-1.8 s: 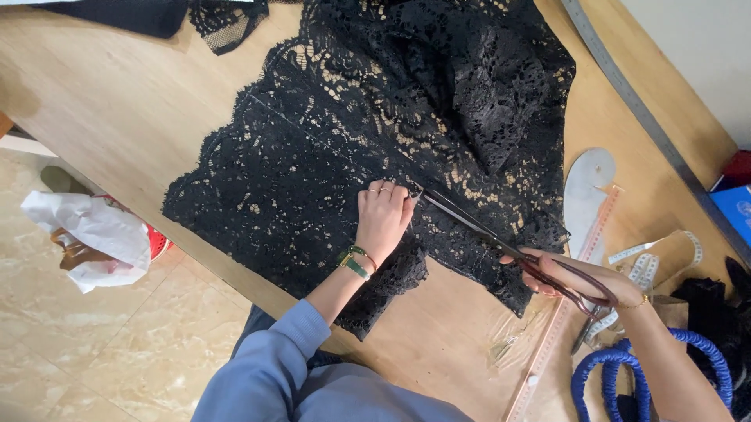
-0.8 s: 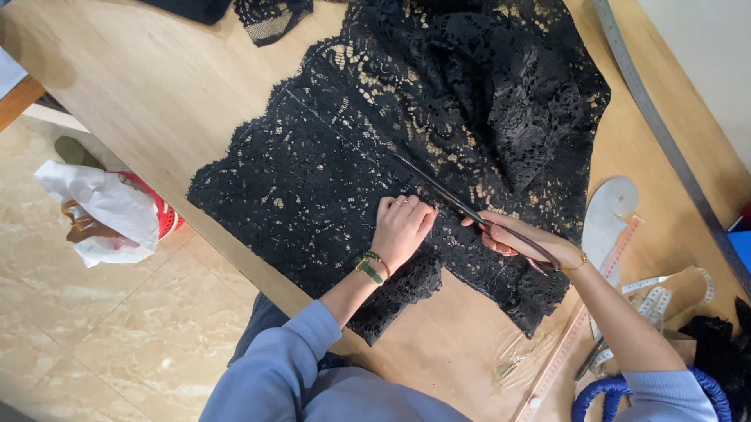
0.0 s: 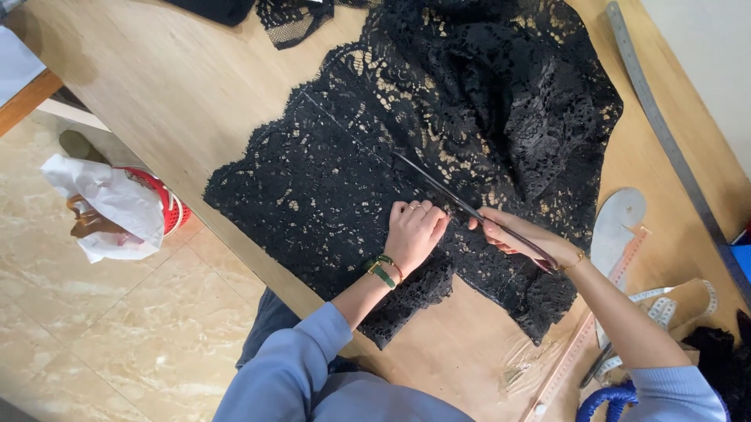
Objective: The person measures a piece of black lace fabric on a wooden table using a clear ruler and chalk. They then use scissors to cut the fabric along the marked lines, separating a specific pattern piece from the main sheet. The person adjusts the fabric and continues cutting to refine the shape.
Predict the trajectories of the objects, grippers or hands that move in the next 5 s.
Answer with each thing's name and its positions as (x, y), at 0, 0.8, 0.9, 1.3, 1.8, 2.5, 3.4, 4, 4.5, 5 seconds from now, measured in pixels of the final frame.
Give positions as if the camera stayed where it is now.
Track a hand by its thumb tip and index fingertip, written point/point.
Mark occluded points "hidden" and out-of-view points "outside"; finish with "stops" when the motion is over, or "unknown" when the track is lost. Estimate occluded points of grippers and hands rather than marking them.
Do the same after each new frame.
large tailor's scissors: (475, 215) (517, 247) (520, 246) (529, 253) (525, 258) (455, 202) (449, 200) (418, 176) (402, 160) (397, 155)
chalk-marked black lace pattern piece: (329, 211) (327, 214) (327, 214) (327, 212) (324, 211) (320, 210) (318, 210) (310, 202) (304, 199) (302, 196)
left hand: (446, 216)/(438, 220) (424, 199)/(404, 158) (423, 199)/(404, 158) (459, 216)/(433, 199) (428, 209)/(423, 207) (431, 214)/(430, 208) (431, 212)/(428, 207) (427, 213)/(424, 210) stops
right hand: (479, 220)/(473, 235) (539, 260)/(500, 258) (541, 261)/(502, 258) (552, 268)/(508, 265) (545, 272)/(501, 265) (475, 216)/(451, 223) (459, 209)/(447, 214) (433, 192)/(426, 200) (417, 180)/(419, 195) (405, 174)/(420, 174)

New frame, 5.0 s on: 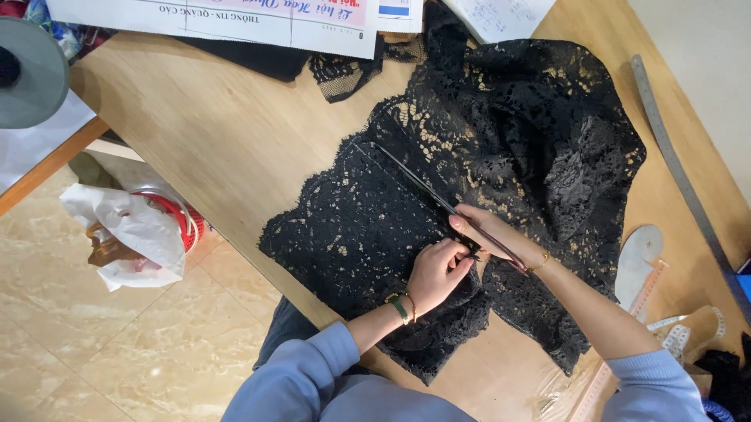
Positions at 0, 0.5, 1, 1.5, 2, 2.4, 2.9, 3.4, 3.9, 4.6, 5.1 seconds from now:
large tailor's scissors: (449, 207) (436, 197) (434, 196) (516, 262) outside outside outside stops
chalk-marked black lace pattern piece: (366, 252) (362, 249) (362, 245) (378, 260) (439, 319) (439, 319) (428, 295) (504, 354) (469, 333) (401, 290) (403, 295)
left hand: (470, 262)/(467, 256) (469, 263)/(466, 257) (469, 264)/(467, 259) (470, 305)/(479, 279) (468, 342)/(490, 314) (468, 333)/(480, 305) (439, 325)/(452, 319) outside/(528, 418) (466, 335)/(480, 313) (410, 301)/(430, 268) unknown
right hand: (450, 220)/(456, 213) (430, 208)/(436, 199) (431, 201)/(447, 221) (508, 293)/(497, 281) outside outside outside (546, 414)/(571, 401) (519, 404)/(542, 391) (503, 406)/(510, 401) (517, 380)/(534, 389)

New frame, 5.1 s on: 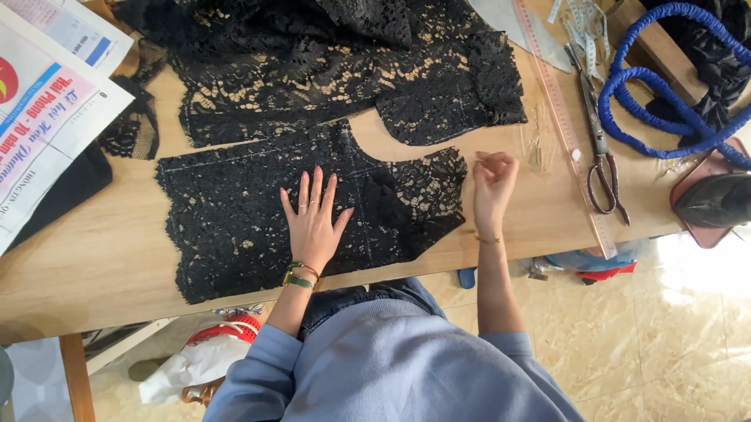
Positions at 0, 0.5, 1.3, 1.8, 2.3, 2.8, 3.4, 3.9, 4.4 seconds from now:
chalk-marked black lace pattern piece: (309, 210) (311, 211) (329, 211) (332, 208) (329, 207) (333, 207) (343, 203) (343, 199) (513, 97)
large black lace sheet: (340, 64) (340, 64) (340, 64) (340, 64) (340, 64) (340, 64) (340, 64) (340, 64) (327, 35)
right hand: (477, 166)/(490, 158) (428, 231)/(438, 207) (478, 193)/(486, 190) (478, 177)/(485, 184) (462, 176)/(471, 167) (460, 183)/(471, 160) (478, 183)/(499, 163) (374, 234)/(396, 173) (544, 107)/(560, 85)

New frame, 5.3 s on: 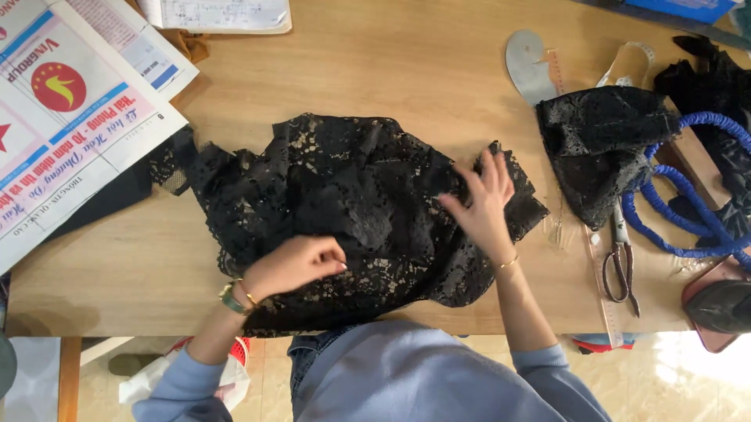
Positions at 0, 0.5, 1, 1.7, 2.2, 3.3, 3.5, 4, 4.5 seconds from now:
large black lace sheet: (364, 223) (362, 215) (355, 228) (355, 228) (358, 223) (349, 237) (367, 169) (355, 64) (353, 129)
black lace remnant: (352, 211) (385, 250) (395, 40) (388, 7) (519, 0) (505, 53) stops
left hand: (341, 267)/(342, 264) (299, 220)/(301, 209) (236, 4)/(231, 11) (251, 219)/(186, 196) (251, 273)/(245, 279) (208, 257)/(222, 236) (158, 124)/(165, 123) (113, 87)/(118, 84) (193, 194)/(197, 187)
right hand: (437, 196)/(455, 165) (467, 256)/(454, 240) outside (405, 89)/(407, 47) (687, 9)/outside (465, 182)/(464, 173) (536, 113)/(539, 98) (608, 75)/(657, 32) (420, 260)/(412, 244)

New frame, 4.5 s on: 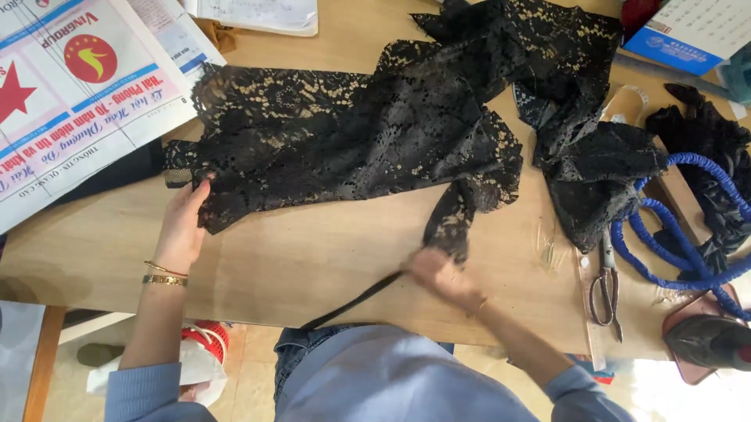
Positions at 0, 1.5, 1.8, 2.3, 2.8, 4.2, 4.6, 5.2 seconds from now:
large black lace sheet: (370, 135) (414, 25) (370, 176) (385, 211) (387, 228) hidden (375, 149) (391, 141)
right hand: (419, 269)/(413, 253) (716, 55)/(717, 44) (552, 227)/(552, 216) (524, 242)/(533, 232) (529, 256)/(532, 253) unknown

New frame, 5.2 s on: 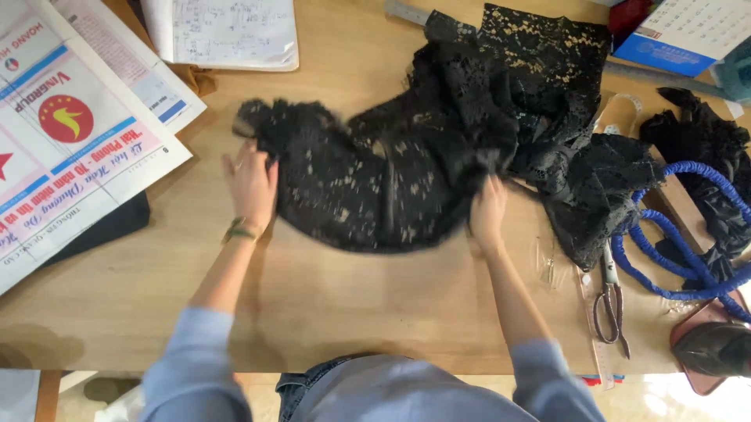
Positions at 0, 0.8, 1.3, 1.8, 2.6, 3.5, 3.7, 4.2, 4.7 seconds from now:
chalk-marked black lace pattern piece: (598, 193) (603, 183) (663, 213) (520, 277) (369, 259) (302, 290) (301, 289) (342, 275) (349, 277)
large black lace sheet: (381, 164) (370, 99) (360, 105) (351, 112) stops
left hand: (276, 164)/(266, 158) (364, 156)/(364, 127) (313, 146)/(307, 125) (368, 243)/(377, 225) (289, 282)/(292, 281) (309, 292)/(299, 278) (304, 278)/(294, 266) (251, 242)/(220, 233) (245, 239)/(231, 242)
right hand: (478, 192)/(482, 173) (590, 210)/(635, 209) (722, 239)/(714, 243) (613, 280)/(591, 246) (511, 277)/(519, 258) (399, 254)/(400, 225) (406, 256)/(410, 241) (479, 241)/(491, 225) (480, 240)/(490, 233)

